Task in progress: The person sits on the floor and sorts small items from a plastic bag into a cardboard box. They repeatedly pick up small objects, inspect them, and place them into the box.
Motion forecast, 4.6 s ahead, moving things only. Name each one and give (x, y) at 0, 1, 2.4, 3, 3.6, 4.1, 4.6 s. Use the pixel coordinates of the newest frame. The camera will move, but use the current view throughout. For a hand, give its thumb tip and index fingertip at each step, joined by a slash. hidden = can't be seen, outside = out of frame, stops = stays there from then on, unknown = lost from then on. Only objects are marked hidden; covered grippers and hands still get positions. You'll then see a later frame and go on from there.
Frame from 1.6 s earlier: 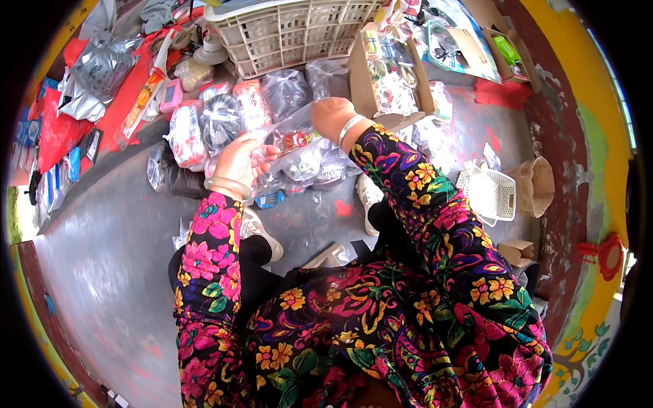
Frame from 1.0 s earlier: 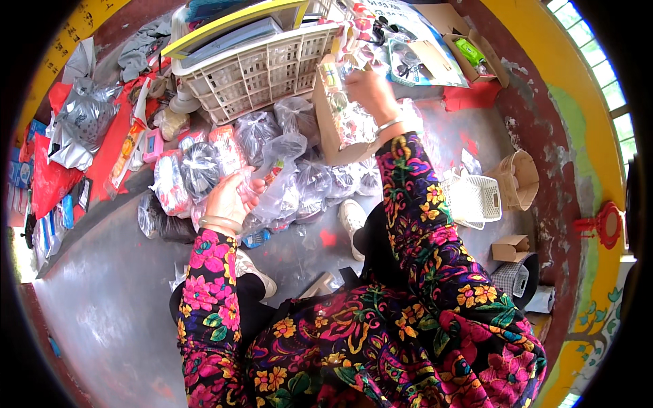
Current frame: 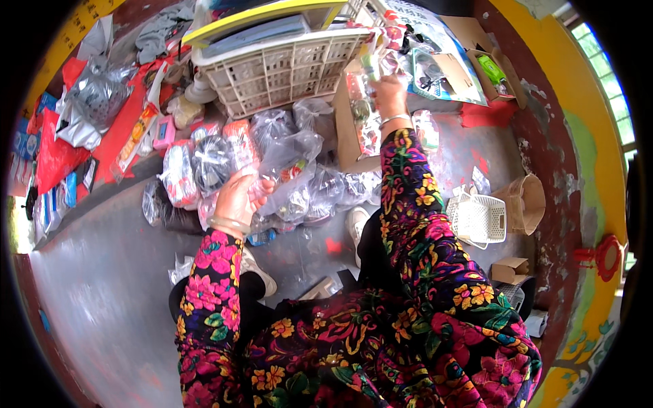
clear plastic bag: (288, 168) (289, 179) (290, 183) (286, 181) (292, 176) stops
green battery pack: (371, 67) (287, 179) (291, 181) (288, 180) stops
small scissors: hidden hidden hidden hidden hidden (377, 74) (400, 75)
left hand: (253, 174)/(259, 163) (260, 181)/(263, 170) stops
right hand: (371, 80)/(374, 80) (336, 105)/(333, 106) (308, 161)/(303, 160) (320, 108)/(318, 105) (369, 90)/(385, 85) (375, 84)/(388, 78) (399, 82)/(404, 76)

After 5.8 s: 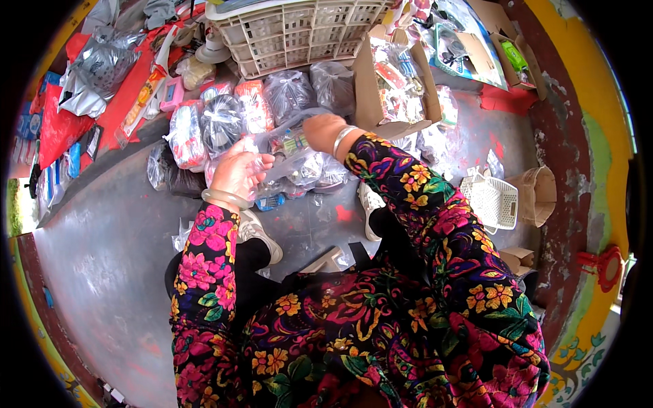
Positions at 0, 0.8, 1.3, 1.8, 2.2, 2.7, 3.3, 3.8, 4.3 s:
clear plastic bag: (290, 150) (304, 148) (326, 144) (324, 144) (322, 142) (312, 143) (321, 138) (320, 138) (309, 153)
green battery pack: (294, 144) (311, 145) (327, 145) (324, 145) (322, 142) (321, 139) stops
blue battery pack: (405, 64) (405, 64) (408, 58) (407, 51) (392, 56) (344, 93) (289, 144) stops
red and white packaged item: (389, 75) (389, 75) (389, 75) (389, 75) (389, 75) (389, 75) (389, 75) (404, 58) hidden
left hand: (254, 152)/(255, 137) (278, 142)/(285, 149) (276, 135)/(286, 141) (273, 136)/(285, 140) (273, 135)/(284, 137) (268, 136)/(277, 134) stops
right hand: (314, 137)/(313, 129) (337, 133)/(324, 110) (409, 64)/(418, 60) (423, 53)/(422, 54) (413, 55)/(409, 57) (297, 138)/(296, 138) (397, 68)/(402, 65) (395, 69)/(405, 70) (316, 127)/(315, 127)

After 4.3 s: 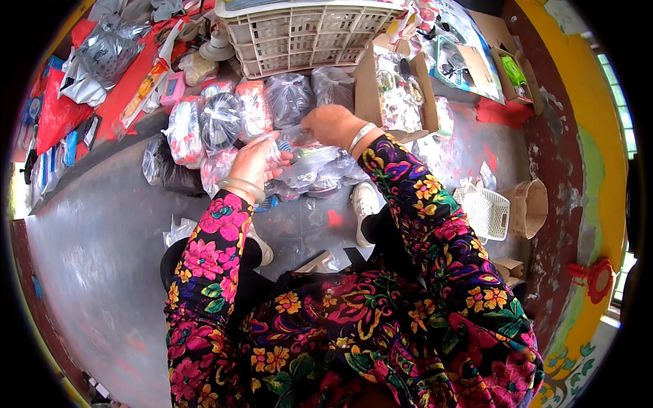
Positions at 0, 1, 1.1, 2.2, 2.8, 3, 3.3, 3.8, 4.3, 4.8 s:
clear plastic bag: (306, 156) (320, 150) (319, 150) (318, 151) (315, 148) (316, 148) (319, 147) (318, 147) stops
small gold metal trinket: hidden hidden hidden (413, 89) (315, 143) (311, 143) (316, 143) (315, 143) hidden hidden
right hand: (314, 131)/(314, 131) (400, 104)/(401, 91) (398, 106)/(401, 94) (421, 86)/(419, 86) (329, 127)/(329, 126) (345, 107)/(339, 109) (404, 87)/(405, 94) (397, 74)/(398, 76) (331, 119)/(325, 117) (335, 116)/(327, 116)

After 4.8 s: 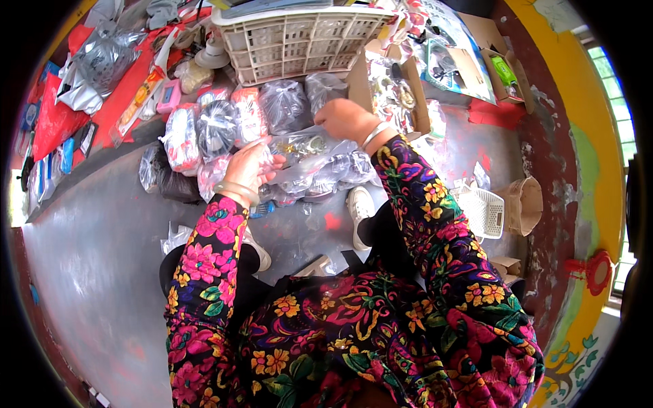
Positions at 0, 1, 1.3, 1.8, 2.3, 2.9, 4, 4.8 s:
clear plastic bag: (308, 153) (314, 153) (315, 151) (304, 154) (304, 155) (312, 152) (299, 159) (294, 152)
left hand: (264, 141)/(272, 138) (261, 143)/(272, 138) (263, 143)/(273, 138) (263, 142)/(271, 139) (263, 143)/(273, 139) (262, 143)/(272, 139) (262, 142)/(271, 139) (247, 142)/(257, 138)
right hand: (330, 121)/(322, 121) (384, 105)/(383, 101) (401, 91)/(399, 94) (330, 128)/(331, 139) (299, 156)/(304, 162) (408, 100)/(414, 101) (314, 149)/(313, 148) (331, 118)/(325, 114)

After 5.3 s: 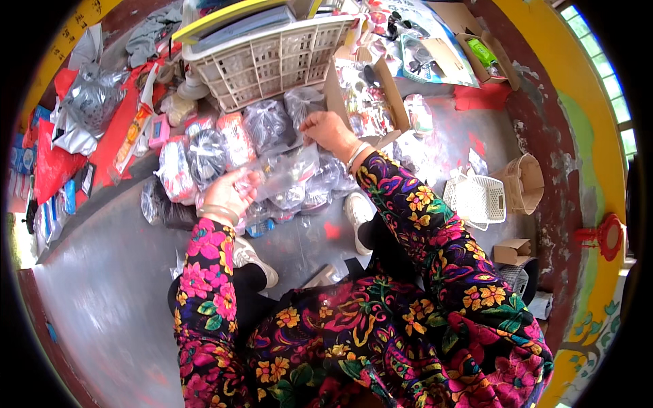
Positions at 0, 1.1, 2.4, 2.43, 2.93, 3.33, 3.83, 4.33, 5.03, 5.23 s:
black tape roll: (369, 74) (369, 74) (369, 74) (369, 74) (370, 78) (370, 80) (364, 75) (284, 164) (291, 169) (291, 170)
right hand: (308, 130)/(303, 130) (356, 95)/(363, 84) (292, 163)/(285, 163) (292, 164)/(284, 163) (364, 76)/(363, 74) (369, 89)/(380, 86) (370, 82)/(376, 78) (296, 155)/(291, 154) (370, 96)/(366, 95) (381, 110)/(374, 103)

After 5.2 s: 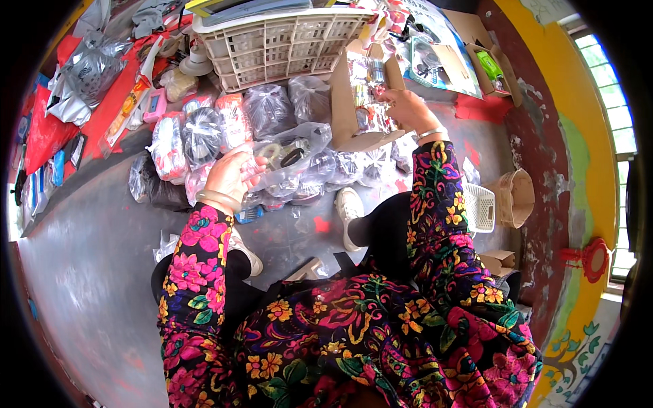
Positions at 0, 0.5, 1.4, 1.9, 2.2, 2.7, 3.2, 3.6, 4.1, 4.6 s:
small clear packet of metal pieces: hidden hidden (376, 82) (290, 153) hidden hidden hidden hidden hidden hidden
small clear packet with reddish item: hidden hidden hidden hidden hidden hidden (377, 109) (379, 94) (299, 132) (284, 147)
right hand: (390, 109)/(383, 101) (374, 114)/(371, 102) (391, 78)/(388, 79) (296, 142)/(292, 147) (295, 149)/(294, 160) (394, 95)/(386, 91) (382, 112)/(378, 105) (392, 85)/(392, 83) (307, 117)/(306, 118) (297, 145)/(291, 145)

